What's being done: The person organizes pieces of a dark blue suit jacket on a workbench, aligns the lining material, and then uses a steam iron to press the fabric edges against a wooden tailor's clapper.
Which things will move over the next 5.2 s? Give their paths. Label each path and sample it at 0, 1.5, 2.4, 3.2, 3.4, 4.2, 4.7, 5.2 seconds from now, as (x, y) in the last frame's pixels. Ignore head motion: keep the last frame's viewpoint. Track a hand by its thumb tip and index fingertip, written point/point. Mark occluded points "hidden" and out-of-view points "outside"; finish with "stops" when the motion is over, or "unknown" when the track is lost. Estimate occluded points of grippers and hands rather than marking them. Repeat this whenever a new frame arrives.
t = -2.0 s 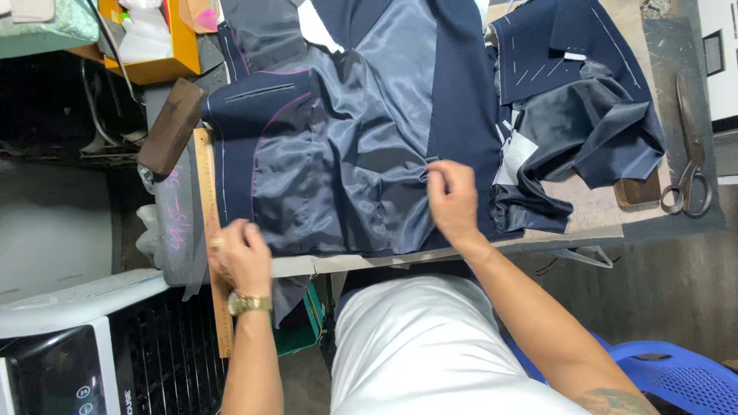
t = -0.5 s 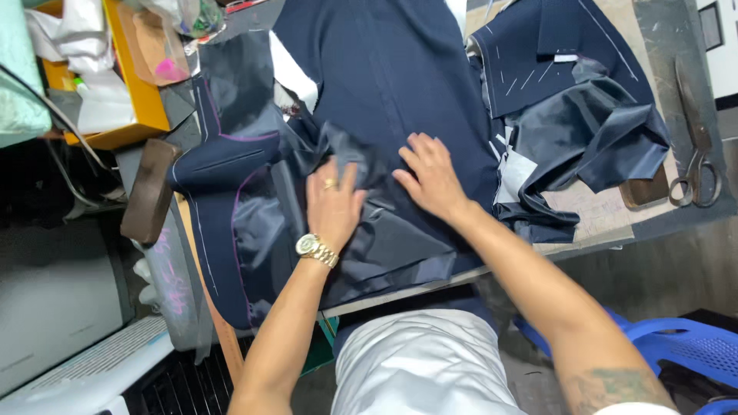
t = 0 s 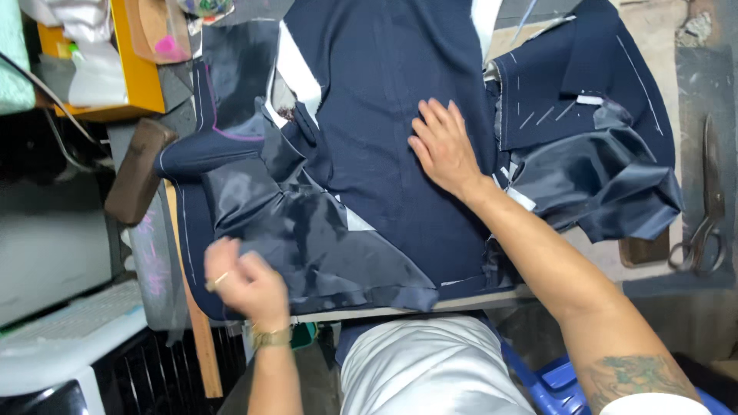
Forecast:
dark blue suit jacket with lining: (386, 156) (479, 139) (437, 134) (413, 149) (391, 156) (449, 162) (443, 161) (427, 164)
left hand: (240, 255)/(233, 240) outside (412, 188)/(399, 174) (555, 239)/(553, 235) (534, 224)/(528, 214) (488, 268)/(493, 263) (507, 196)/(498, 196) (507, 257)/(499, 244)
right hand: (406, 138)/(411, 121) (628, 237)/(658, 222) (636, 180)/(649, 181) (703, 251)/(693, 212) (666, 127)/(681, 108) (705, 95)/(732, 105) (558, 278)/(549, 268) (545, 236)/(551, 215)

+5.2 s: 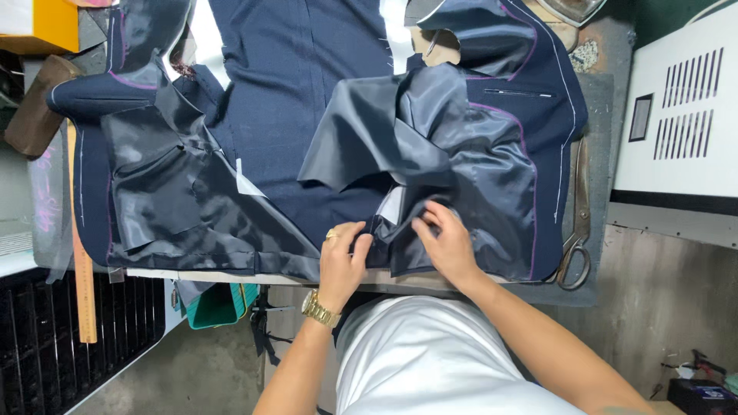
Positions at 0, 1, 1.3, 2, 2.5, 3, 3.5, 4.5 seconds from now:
dark blue suit jacket with lining: (306, 133) (318, 125) (323, 118) (303, 110) (302, 101) (316, 129) (304, 151) (304, 156)
left hand: (367, 233)/(365, 221) (483, 260)/(504, 237) (339, 152)/(345, 145) (234, 82)/(233, 63) (241, 80)/(238, 57) (195, 248)/(190, 245) (255, 256)/(253, 240) (230, 270)/(238, 266)
right hand: (414, 222)/(426, 205) (559, 160)/(570, 153) (482, 121)/(496, 114) (361, 53)/(360, 43) (350, 75)/(359, 51) (391, 230)/(398, 215) (337, 282)/(334, 275) (357, 278)/(357, 279)

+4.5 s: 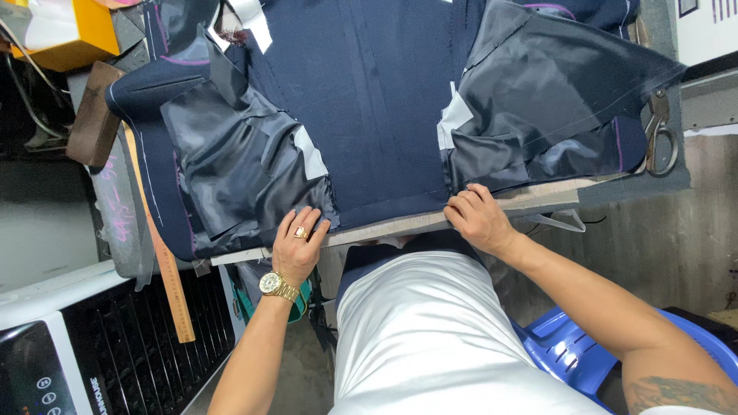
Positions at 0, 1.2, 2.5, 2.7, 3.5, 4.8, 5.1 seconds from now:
dark blue suit jacket with lining: (371, 92) (371, 90) (341, 56) (358, 48) (367, 50) (366, 42) (368, 18)
left hand: (321, 227)/(328, 222) (372, 182)/(365, 159) (347, 125)/(343, 111) (321, 73)/(312, 44) (303, 15)/outside outside (308, 6)/outside
right hand: (448, 206)/(446, 209) (392, 186)/(394, 168) (362, 75)/(364, 67) (385, 25)/(391, 15) outside outside outside

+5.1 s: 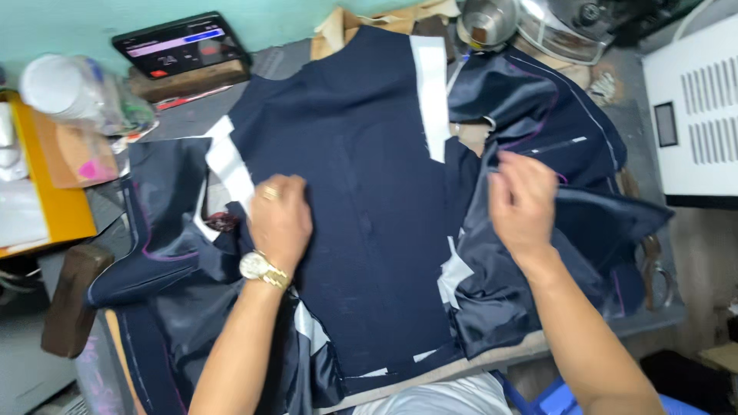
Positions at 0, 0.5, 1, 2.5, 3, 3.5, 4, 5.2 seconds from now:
dark blue suit jacket with lining: (363, 213) (357, 216) (358, 220) (361, 221) (364, 219) (371, 217) (370, 242) (332, 229)
left hand: (299, 196)/(303, 183) (429, 200)/(436, 182) (456, 192)/(453, 165) (431, 183)/(441, 161) (428, 180)/(435, 155) (409, 207)/(415, 185) (345, 286)/(351, 275) (254, 205)/(251, 192)
right hand: (491, 171)/(498, 167) (588, 162)/(620, 147) (615, 176)/(619, 185) (595, 158)/(597, 158) (610, 212)/(615, 208) (539, 205)/(553, 192) (666, 257)/(662, 248) (358, 186)/(361, 185)

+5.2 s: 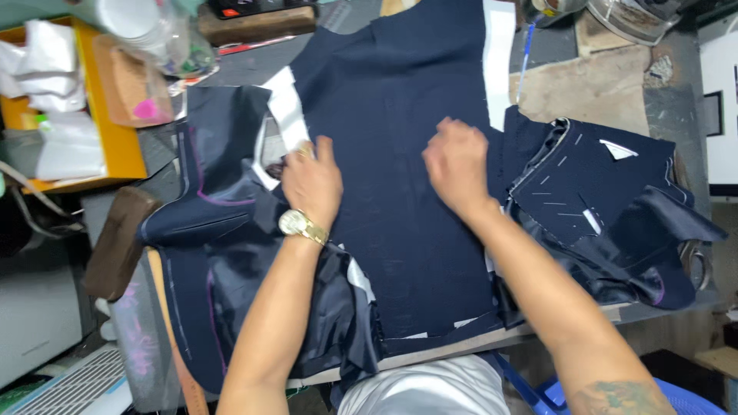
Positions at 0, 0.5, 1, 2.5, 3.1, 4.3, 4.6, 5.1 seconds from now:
dark blue suit jacket with lining: (398, 184) (422, 174) (416, 177) (420, 235) (419, 244) (442, 239) (435, 244) (429, 249)
left hand: (323, 154)/(322, 140) (384, 178)/(385, 171) (364, 150)/(368, 125) (412, 347)/(420, 331) (359, 364)/(357, 361) (447, 386)/(454, 375) (422, 370)/(426, 358) (431, 369)/(426, 359)
right hand: (427, 144)/(430, 143) (444, 145)/(445, 137) (413, 149)/(415, 142) (450, 351)/(441, 329) (397, 365)/(387, 342) (478, 377)/(473, 373) (499, 366)/(498, 361) (459, 369)/(458, 366)

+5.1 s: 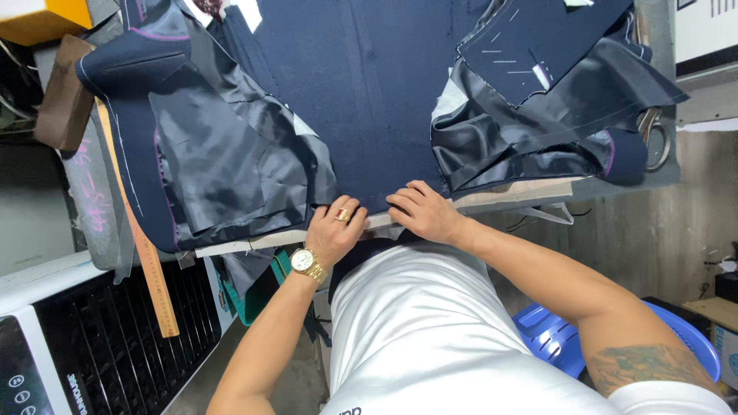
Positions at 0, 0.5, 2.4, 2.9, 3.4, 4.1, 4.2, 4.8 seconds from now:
dark blue suit jacket with lining: (363, 86) (367, 75) (368, 42) (368, 40) (343, 72) (310, 87) (313, 89) (328, 90)
steam iron: hidden hidden outside outside outside (344, 151) (345, 154) (355, 176)
left hand: (369, 219)/(365, 211) (374, 219)/(373, 202) (347, 102)/(333, 91) (292, 13)/outside (281, 187)/(269, 179) (263, 189)/(256, 180) (258, 189)/(251, 181) (260, 185)/(251, 175)

